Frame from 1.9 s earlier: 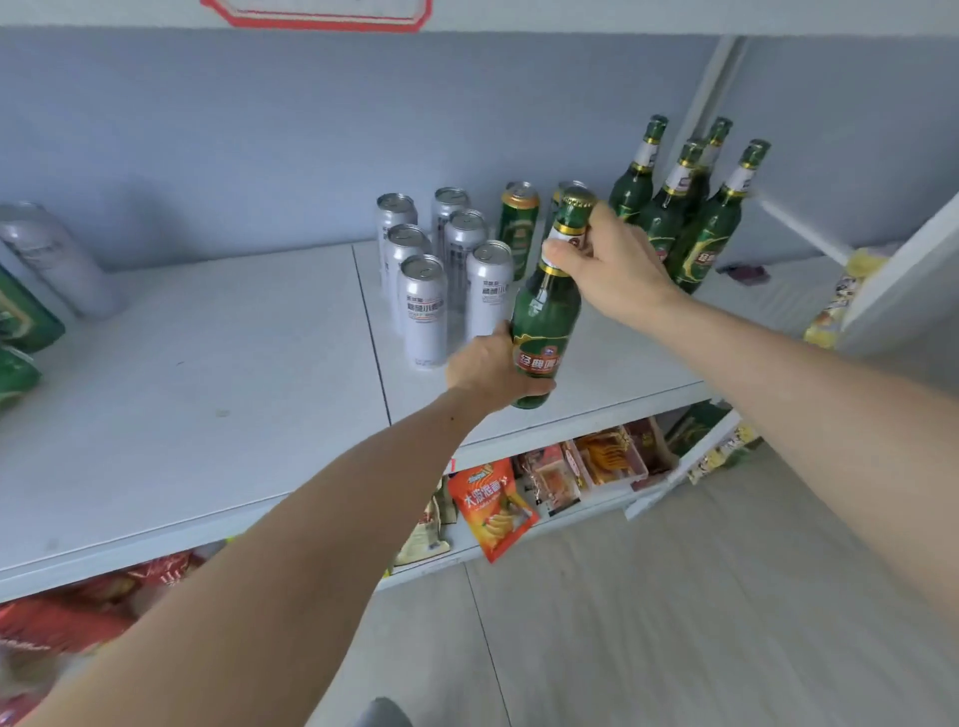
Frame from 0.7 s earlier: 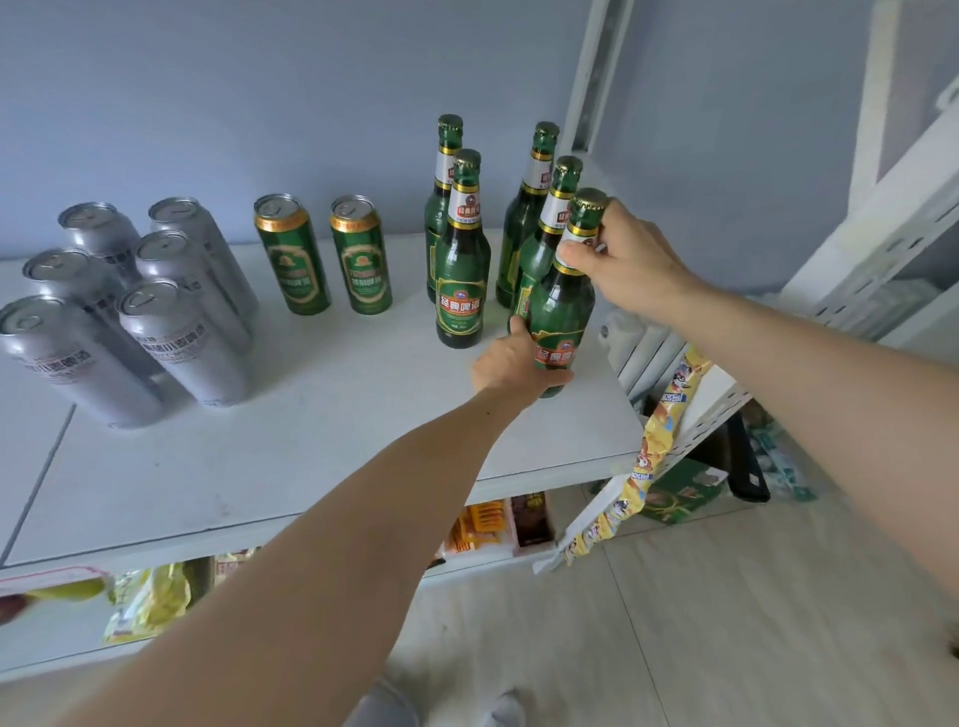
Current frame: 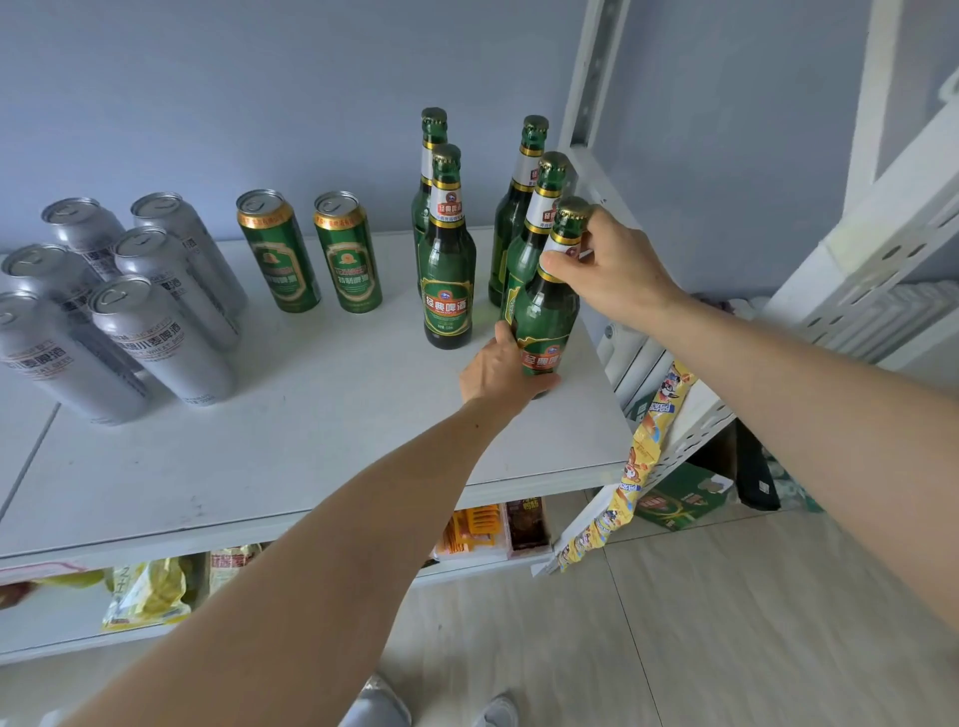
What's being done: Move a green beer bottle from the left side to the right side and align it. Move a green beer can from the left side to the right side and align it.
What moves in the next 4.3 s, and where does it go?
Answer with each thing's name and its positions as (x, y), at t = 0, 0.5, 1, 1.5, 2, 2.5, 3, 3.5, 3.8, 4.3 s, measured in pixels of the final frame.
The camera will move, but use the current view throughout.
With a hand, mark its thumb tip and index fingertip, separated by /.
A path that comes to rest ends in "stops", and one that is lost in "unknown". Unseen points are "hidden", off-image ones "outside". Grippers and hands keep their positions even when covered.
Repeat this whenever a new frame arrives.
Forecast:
green beer bottle: (545, 309) (545, 308) (545, 343) stops
left hand: (556, 374)/(510, 341) (549, 368)/(506, 335) (427, 354)/(399, 326) (5, 439)/(0, 421) outside outside outside outside outside outside
right hand: (542, 254)/(557, 231) (541, 237)/(574, 165) (370, 211)/(367, 182) outside outside outside outside outside outside outside

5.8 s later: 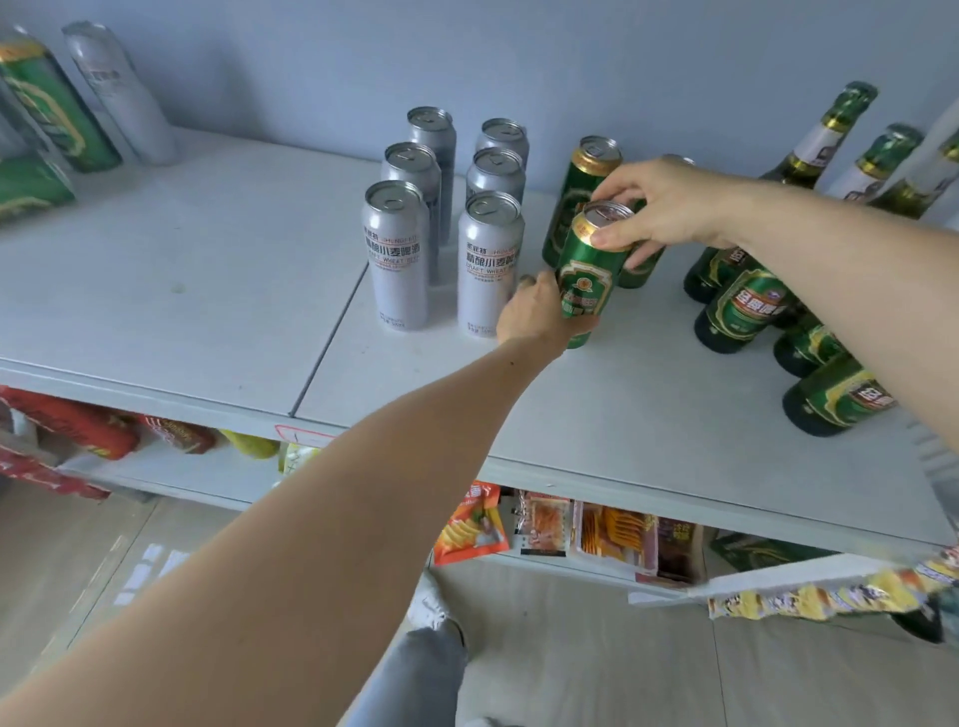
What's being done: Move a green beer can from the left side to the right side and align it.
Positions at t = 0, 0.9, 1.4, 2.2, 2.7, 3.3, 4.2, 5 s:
green beer can: (590, 274) (579, 240) (560, 257) stops
green beer can: (30, 186) (30, 186) (30, 186) (30, 186) (3, 204) (27, 228) (58, 192) (474, 316)
left hand: (597, 319)/(551, 288) (584, 295)/(545, 282) (474, 332)/(462, 327) outside outside outside outside (474, 274)/(474, 219)
right hand: (593, 244)/(590, 204) (579, 225)/(583, 158) (474, 215)/(463, 174) outside outside outside (28, 244)/(51, 177) (438, 392)/(492, 321)

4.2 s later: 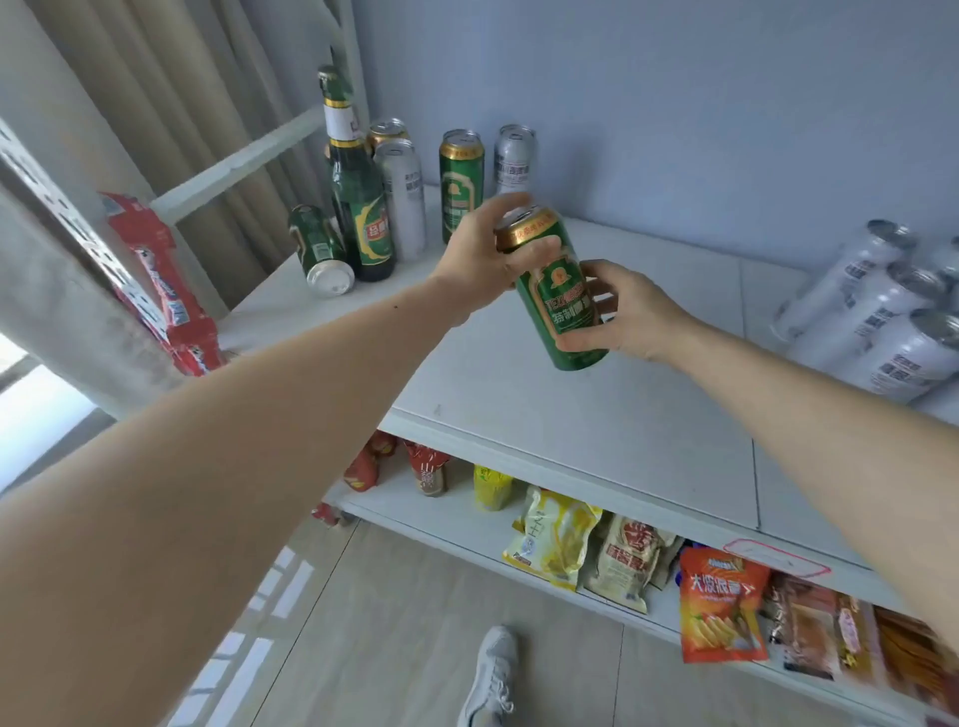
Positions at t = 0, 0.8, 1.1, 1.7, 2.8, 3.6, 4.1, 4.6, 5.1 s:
green beer can: (553, 289) outside outside outside outside stops
green beer can: (319, 249) (319, 249) (319, 249) (319, 249) (319, 249) (319, 249) (319, 249) (316, 246) (334, 281)
left hand: (554, 242)/(531, 201) outside outside outside outside (528, 369)/(531, 348) (326, 323)/(316, 296) (318, 310)/(302, 267) (346, 327)/(313, 291)
right hand: (558, 343)/(564, 278) outside outside outside outside (597, 372)/(604, 353) (356, 291)/(385, 281) (307, 259)/(333, 281) (337, 296)/(360, 319)

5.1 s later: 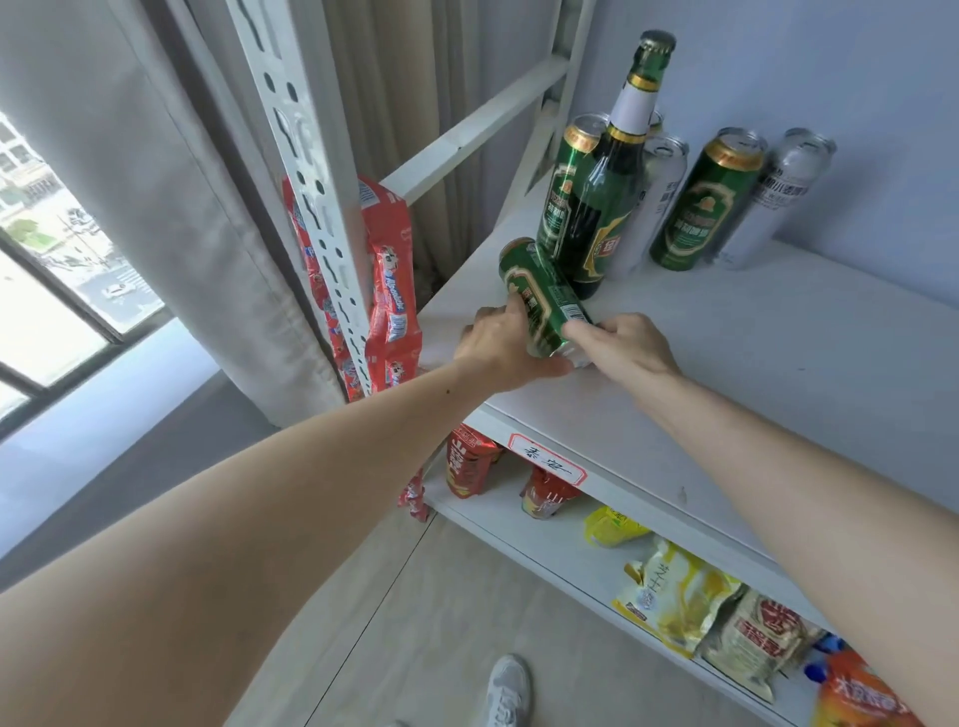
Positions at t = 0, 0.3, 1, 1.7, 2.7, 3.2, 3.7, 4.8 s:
green beer can: (542, 297) (542, 297) (591, 291) outside outside outside outside outside
left hand: (570, 364)/(521, 308) (567, 369)/(523, 306) (631, 387)/(575, 281) outside outside outside outside outside
right hand: (569, 326)/(588, 358) (526, 310)/(551, 316) (599, 330)/(584, 328) outside outside outside outside outside

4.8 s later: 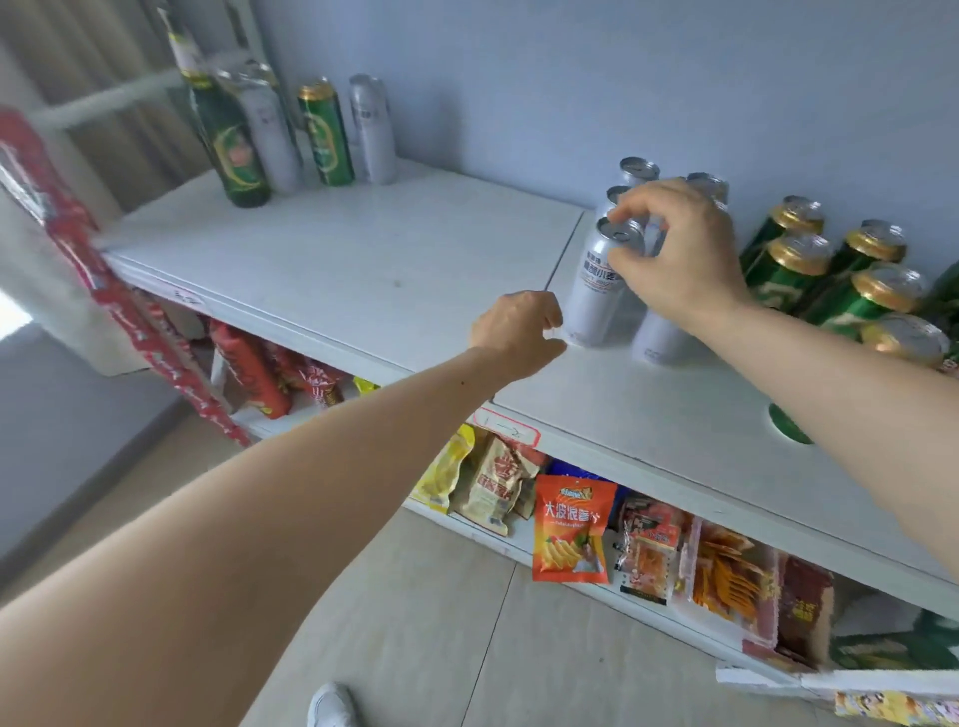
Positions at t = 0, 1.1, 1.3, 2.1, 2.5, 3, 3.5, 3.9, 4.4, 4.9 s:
green beer can: (327, 133) (327, 133) (327, 133) (330, 155) (373, 170) (540, 246) (742, 337) (774, 346) stops
left hand: (557, 339)/(559, 323) (298, 188)/(295, 164) (310, 192)/(308, 170) (320, 202)/(303, 170) (361, 233)/(350, 197) (518, 310)/(501, 269) (713, 408)/(681, 358) (742, 408)/(718, 368) (748, 394)/(724, 353) (750, 395)/(715, 359)
right hand: (623, 250)/(612, 225) (319, 132)/(333, 88) (305, 123)/(323, 71) (302, 137)/(318, 120) (333, 144)/(360, 119) (510, 208)/(538, 168) (739, 311)/(759, 265) (777, 331)/(790, 280) (781, 326)/(793, 269) (782, 323)/(794, 259)

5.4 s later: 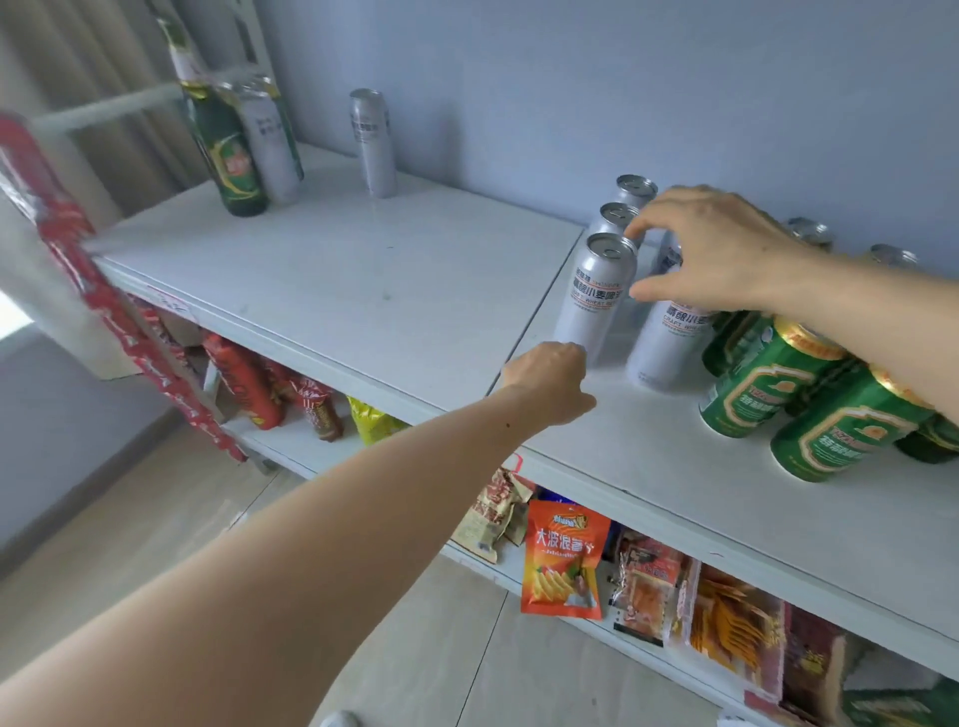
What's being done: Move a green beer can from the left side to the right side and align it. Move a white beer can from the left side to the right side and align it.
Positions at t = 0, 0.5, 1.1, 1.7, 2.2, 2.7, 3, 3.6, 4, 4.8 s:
white beer can: (373, 144) (373, 144) (373, 144) (377, 142) (379, 147) (404, 153) (481, 187) (662, 325) (699, 369) (678, 365)
left hand: (587, 388)/(576, 367) (354, 290)/(352, 281) (321, 198)/(322, 186) (370, 179)/(352, 157) (376, 163)/(357, 151) (404, 196)/(381, 171) (476, 238)/(451, 206) (659, 384)/(616, 334) (677, 437)/(655, 376) (653, 419)/(629, 384)
right hand: (632, 293)/(628, 245) (405, 226)/(406, 189) (369, 147)/(371, 117) (351, 120)/(376, 89) (347, 118)/(376, 109) (363, 114)/(394, 108) (433, 144)/(477, 124) (641, 291)/(671, 261) (679, 355)/(712, 313) (666, 354)/(696, 285)

